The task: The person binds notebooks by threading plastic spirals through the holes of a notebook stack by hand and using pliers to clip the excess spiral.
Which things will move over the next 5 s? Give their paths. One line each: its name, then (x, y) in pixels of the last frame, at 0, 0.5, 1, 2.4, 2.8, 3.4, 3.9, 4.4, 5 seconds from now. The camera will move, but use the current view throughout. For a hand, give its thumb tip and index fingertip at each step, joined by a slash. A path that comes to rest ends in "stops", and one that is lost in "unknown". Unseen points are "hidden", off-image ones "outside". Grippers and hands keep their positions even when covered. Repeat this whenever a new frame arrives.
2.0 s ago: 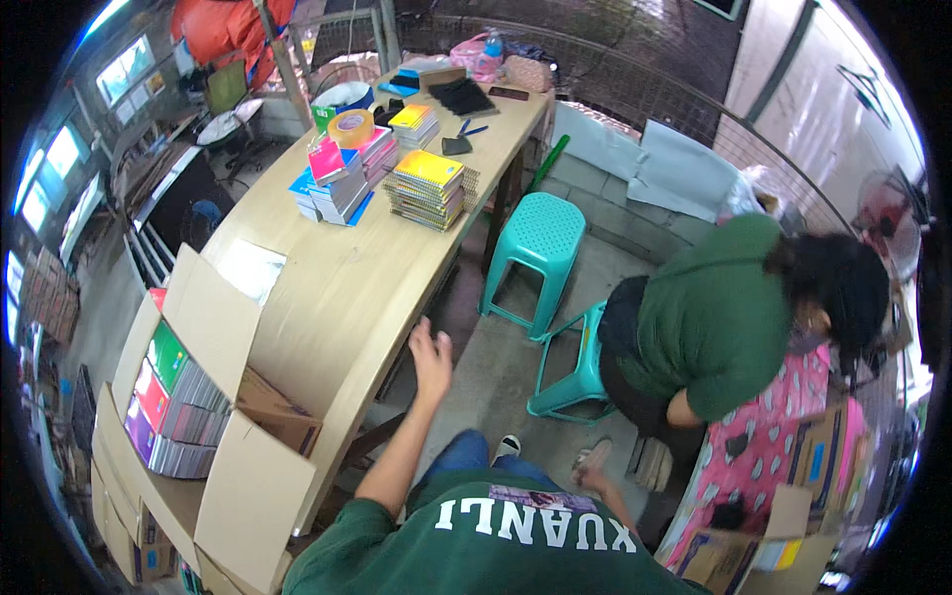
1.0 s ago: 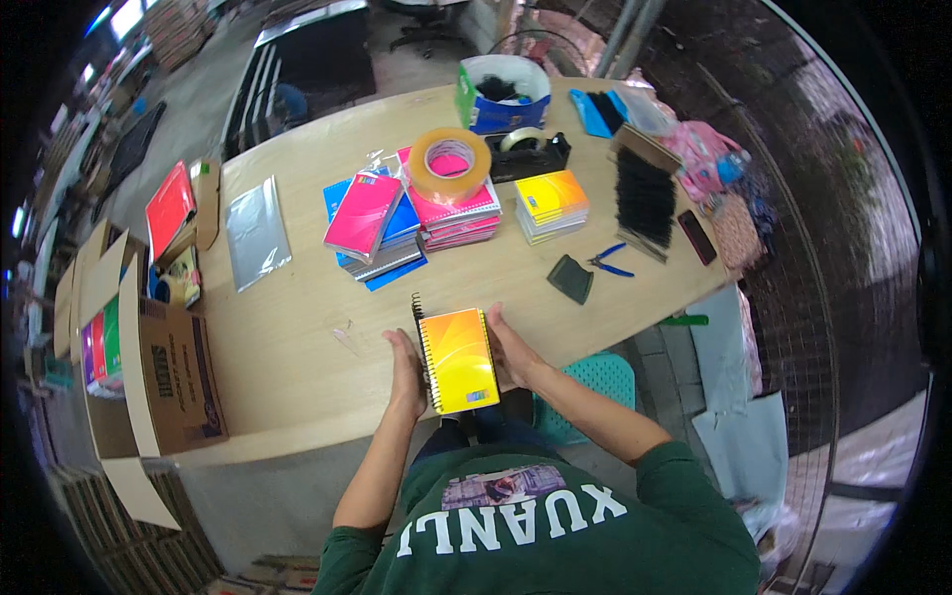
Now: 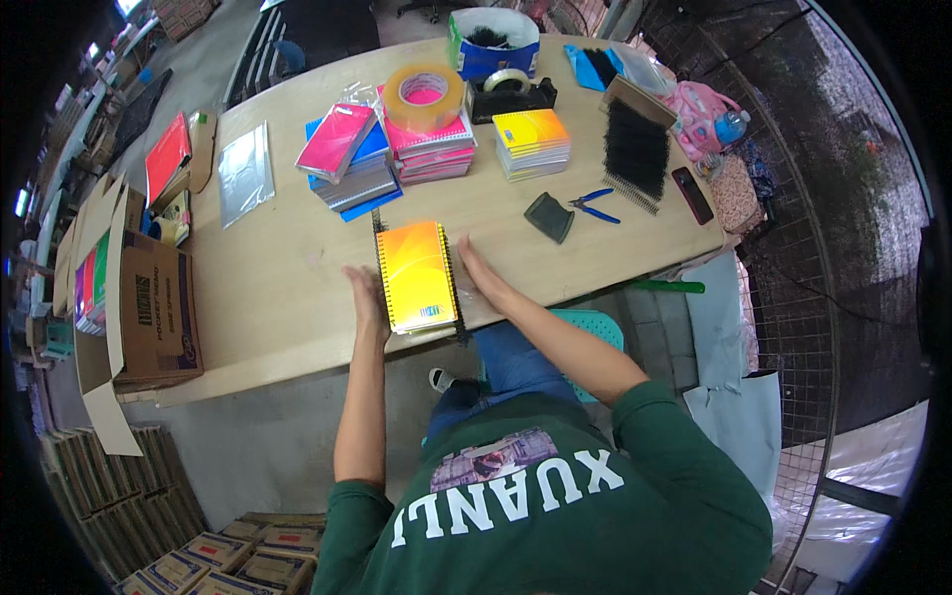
dark green rubber pad: (549, 217) (549, 217) (549, 217) (560, 131) (571, 133) stops
yellow-orange pocket notebook: (530, 129) (530, 129) (530, 129) (493, 131) (569, 217) (566, 240) stops
black plastic spiral coil: hidden hidden hidden (602, 194) (623, 203) (618, 212) stops
left hand: (347, 264)/(382, 258) (354, 313)/(341, 301) (346, 335)/(330, 331) (475, 127)/(449, 131) (536, 231)/(540, 193) (565, 239)/(561, 234) (565, 237)/(561, 234) (564, 238)/(562, 234) (578, 240)/(563, 236)
right hand: (457, 242)/(453, 238) (545, 305)/(516, 279) (541, 303)/(516, 276) (557, 155)/(548, 138) (619, 199)/(621, 192) (613, 218)/(607, 212) (611, 227)/(610, 221) stops

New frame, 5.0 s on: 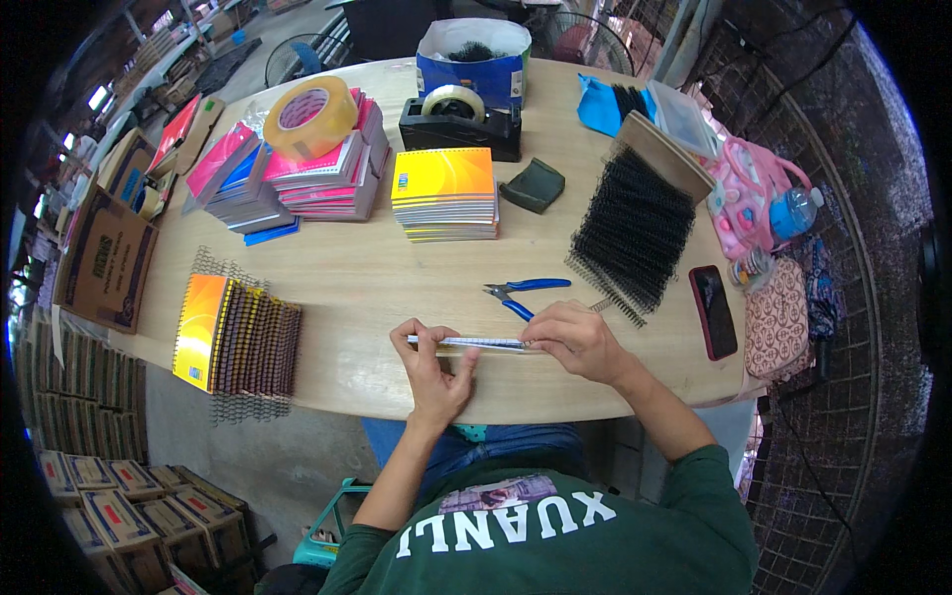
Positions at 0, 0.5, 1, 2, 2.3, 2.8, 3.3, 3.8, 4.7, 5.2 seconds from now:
dark green rubber pad: (533, 184) (533, 184) (533, 184) (499, 277) (506, 334) (504, 339) (500, 334) (471, 326) stops
blue-handled cutting pliers: (519, 293) (519, 293) (519, 293) (555, 258) (546, 229) (546, 229) (546, 229) (546, 229) (561, 270) (520, 294)
yellow-orange pocket notebook: (467, 345) (465, 345) (466, 346) (465, 362) (470, 354) (482, 358) (477, 356) (492, 357) (486, 370) (459, 368)
black plastic spiral coil: (573, 320) (573, 321) (576, 329) (552, 378) (551, 363) (554, 369) (530, 368) (510, 353) (500, 353) (476, 349)
left hand: (475, 348)/(448, 336) (487, 345)/(446, 335) (493, 347)/(451, 338) (478, 368)/(430, 344) (484, 359)/(437, 337) (492, 363)/(448, 337) (446, 342)/(425, 320) (445, 341)/(419, 318) (440, 352)/(400, 301) (422, 354)/(380, 297)
right hand: (535, 346)/(530, 340) (537, 347)/(531, 342) (517, 356)/(521, 336) (499, 287)/(499, 286) (526, 340)/(512, 338) (516, 352)/(501, 336) (500, 343)/(484, 321) (473, 341)/(461, 321) (574, 279)/(574, 274) (513, 322)/(530, 275)

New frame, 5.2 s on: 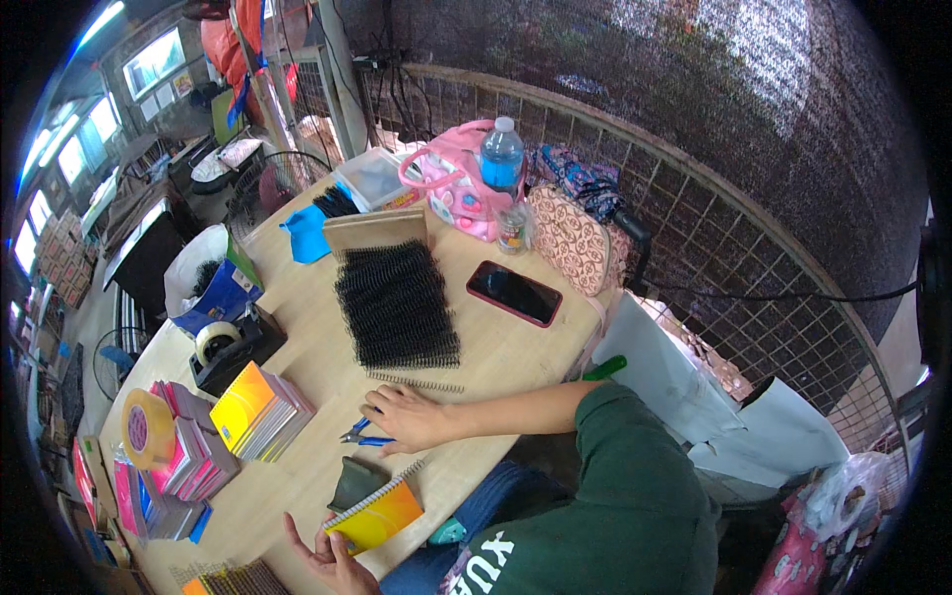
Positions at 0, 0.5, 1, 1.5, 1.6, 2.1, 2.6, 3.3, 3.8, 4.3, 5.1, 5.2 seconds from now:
dark green rubber pad: (357, 483) (357, 483) (357, 483) (357, 483) (357, 483) (357, 483) (357, 483) (357, 483) (357, 483) (357, 483) (327, 468) (323, 469)
blue-handled cutting pliers: (364, 434) (309, 471) (295, 487) (308, 426) (323, 442) (345, 452) (317, 450) (320, 437) stops
yellow-orange pocket notebook: (376, 516) (380, 505) (377, 512) outside outside outside outside stops
yellow-orange pocket notebook: (242, 405) (242, 405) (242, 405) (242, 405) (242, 405) (242, 405) (248, 402) (354, 511) (359, 505) (358, 505) (368, 516) (360, 523)
black plastic spiral coil: (376, 494) (378, 483) (374, 490) outside outside outside outside stops
black plastic spiral coil: hidden hidden hidden hidden hidden hidden hidden (396, 363) (384, 439) (395, 451) (410, 464) (397, 468)
left hand: (337, 531)/(285, 516) (343, 512)/(297, 497) (339, 513)/(286, 503) outside (165, 591)/(162, 580) (189, 565)/(185, 555) (228, 419)/(212, 425) (349, 534)/(333, 513) (355, 506)/(338, 510) (354, 505)/(340, 512) (376, 512)/(344, 525) (376, 511)/(338, 527)
right hand: (386, 452)/(366, 411) (351, 461)/(323, 436) (350, 479)/(317, 480) (351, 410)/(328, 394) (361, 421)/(340, 404) (386, 436)/(363, 413) (373, 444)/(352, 429) (389, 360)/(379, 349) (380, 458)/(363, 459) (387, 476)/(367, 470) (337, 488)/(334, 451) (340, 486)/(330, 456)

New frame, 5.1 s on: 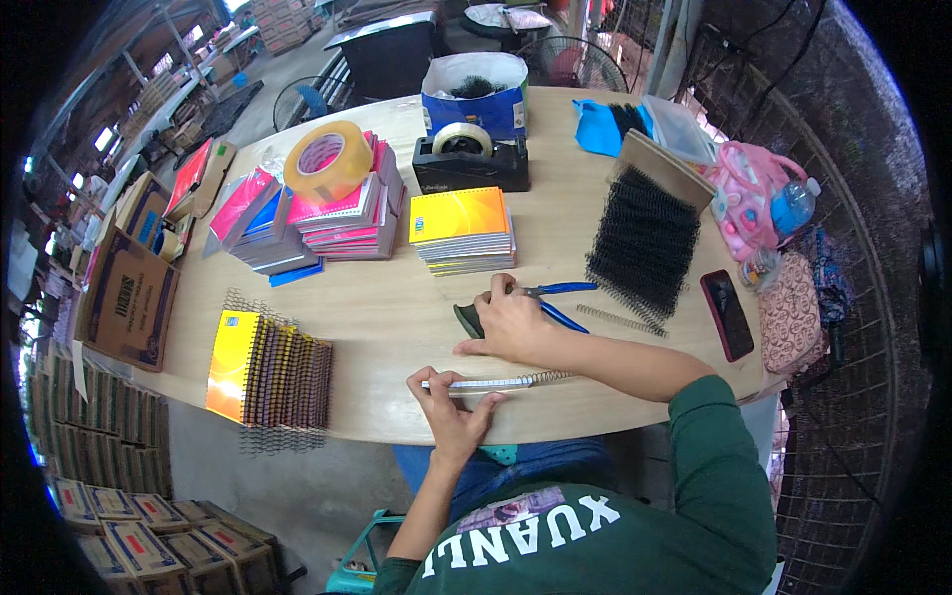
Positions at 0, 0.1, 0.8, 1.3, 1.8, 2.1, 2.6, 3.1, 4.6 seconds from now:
dark green rubber pad: (476, 318) (476, 318) (517, 363) (508, 355) (476, 349) (465, 335) stops
blue-handled cutting pliers: (556, 300) (556, 300) (556, 300) (556, 300) (556, 300) (556, 300) (513, 312) (494, 348) (543, 281)
yellow-orange pocket notebook: (479, 387) (467, 387) (493, 382) (488, 377) (506, 380) (497, 383) (492, 388) (489, 385) (226, 369)
black plastic spiral coil: (562, 373) (549, 368) (565, 384) (550, 374) (519, 374) (507, 369) (503, 365) (489, 359) (190, 366)
left hand: (491, 389)/(453, 379) (492, 389)/(447, 377) (504, 386)/(456, 369) (470, 375)/(439, 357) (469, 373)/(435, 346) (460, 375)/(426, 349) (462, 373)/(423, 335) (464, 367)/(429, 335) (280, 391)/(225, 357)
right hand: (470, 342)/(492, 310) (480, 343)/(489, 311) (534, 362)/(514, 366) (511, 362)/(499, 359) (494, 354)/(486, 352) (506, 338)/(498, 297) (526, 326)/(518, 296) (508, 359)/(499, 336) (520, 351)/(499, 314)

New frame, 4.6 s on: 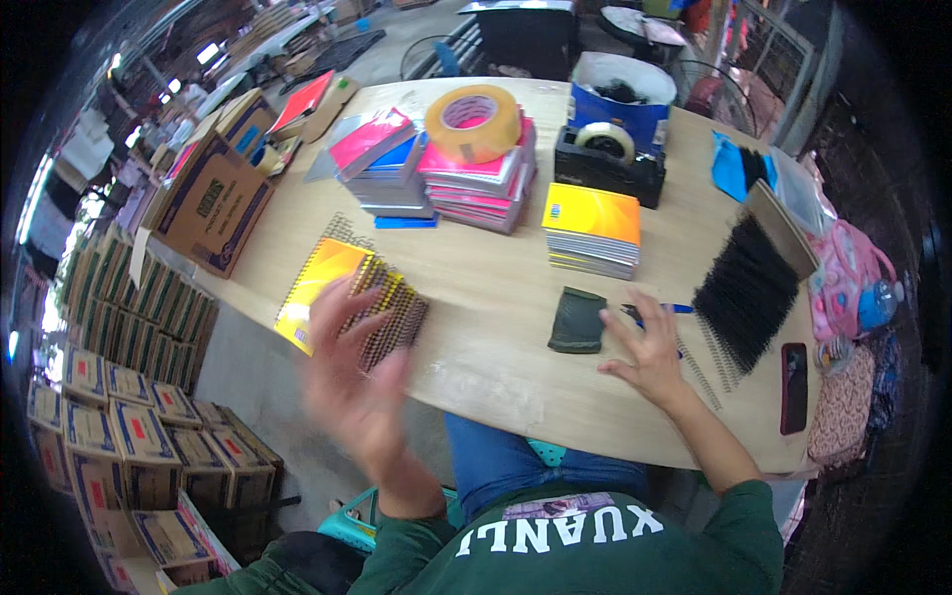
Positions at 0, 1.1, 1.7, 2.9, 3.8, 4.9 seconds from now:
dark green rubber pad: (577, 320) (577, 320) (577, 320) (593, 324) (613, 377) (574, 336)
yellow-orange pocket notebook: (592, 213) (580, 393) (585, 386) (569, 389) (578, 387) (581, 389)
black plastic spiral coil: (699, 373) (729, 361) (673, 385) (647, 392) (638, 406) (594, 383)
left hand: (403, 335)/(349, 281) (561, 391)/(568, 376) (583, 385)/(570, 374) (575, 393)/(553, 376) (582, 393)/(546, 364) (539, 368)/(510, 324)
right hand: (614, 362)/(610, 320) (711, 346)/(721, 334) (652, 385)/(647, 374) (600, 358)/(595, 313) (622, 367)/(602, 361) (584, 349)/(581, 322)

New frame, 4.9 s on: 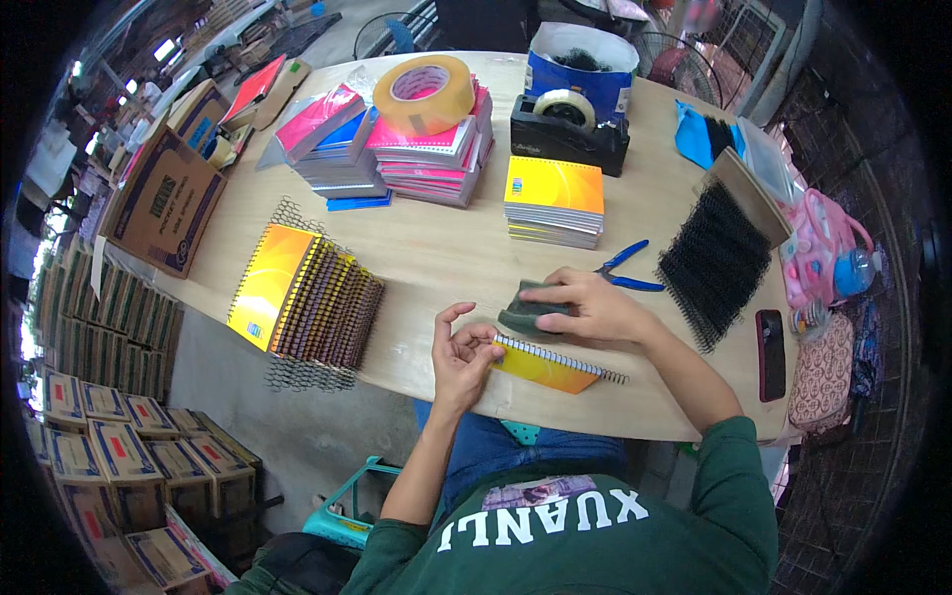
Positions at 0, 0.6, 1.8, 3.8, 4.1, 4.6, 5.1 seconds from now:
blue-handled cutting pliers: (628, 269) (587, 294) (612, 301) (640, 286) stops
yellow-orange pocket notebook: (547, 366) (537, 364) (269, 298) (269, 283) stops
yellow-orange pocket notebook: (553, 184) (553, 184) (553, 184) (542, 355) (539, 352) (539, 352) (529, 362)
black plastic spiral coil: (561, 358) (551, 345) (259, 316) (289, 297) stops
black plastic spiral coil: hidden hidden hidden (649, 332) (636, 340) (634, 350) (598, 357)
left hand: (502, 347)/(468, 304) (498, 339)/(458, 292) (285, 210)/(286, 205) (533, 355)/(524, 341) (529, 350)/(520, 342) (531, 351)/(520, 345) (525, 361)/(513, 353)
right hand: (547, 324)/(542, 296) (591, 313)/(586, 276) (620, 307)/(625, 282) (636, 335)/(631, 323) (606, 357)/(601, 346) (597, 361)/(596, 343) (553, 317)/(583, 300)

